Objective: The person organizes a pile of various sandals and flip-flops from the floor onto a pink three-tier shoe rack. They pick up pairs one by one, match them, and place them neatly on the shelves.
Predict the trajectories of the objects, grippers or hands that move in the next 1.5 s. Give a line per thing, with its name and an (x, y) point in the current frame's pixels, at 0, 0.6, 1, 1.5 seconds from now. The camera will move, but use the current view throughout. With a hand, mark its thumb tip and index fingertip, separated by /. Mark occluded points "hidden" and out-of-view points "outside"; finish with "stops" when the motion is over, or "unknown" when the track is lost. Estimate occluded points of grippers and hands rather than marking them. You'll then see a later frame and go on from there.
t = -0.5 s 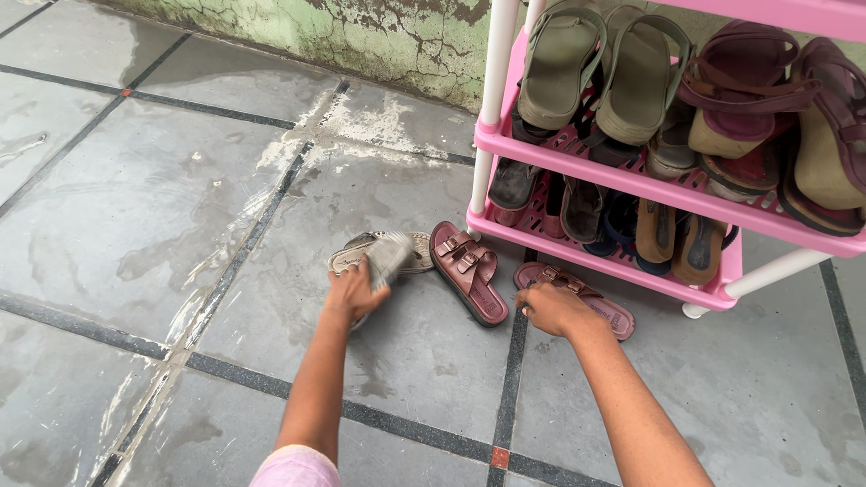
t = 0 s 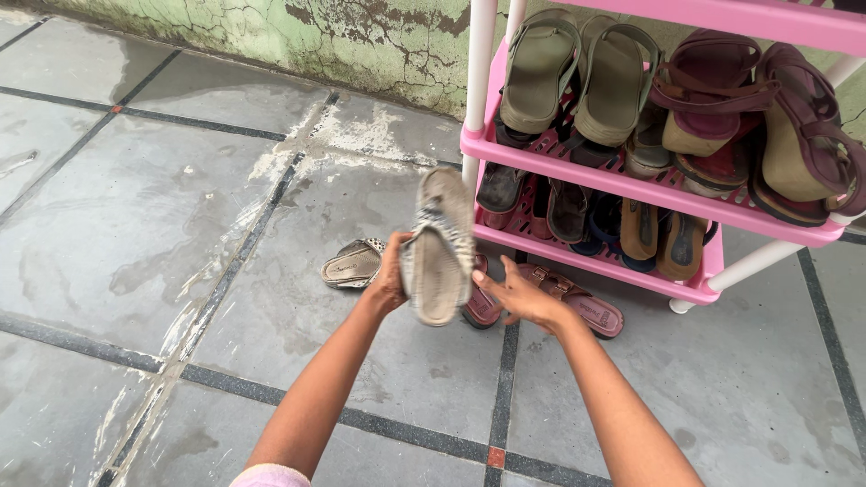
beige flip-flop with spotted strap: (441, 246) (520, 300) (518, 293) (563, 272)
beige flip-flop with spotted strap: (371, 264) (379, 262) (368, 271) (488, 300)
left hand: (414, 230)/(442, 241) (390, 292)/(374, 276) (388, 255)/(374, 260) (506, 286)/(492, 287)
right hand: (476, 277)/(506, 256) (529, 303)/(531, 291) (527, 293)/(526, 284) (584, 275)/(575, 273)

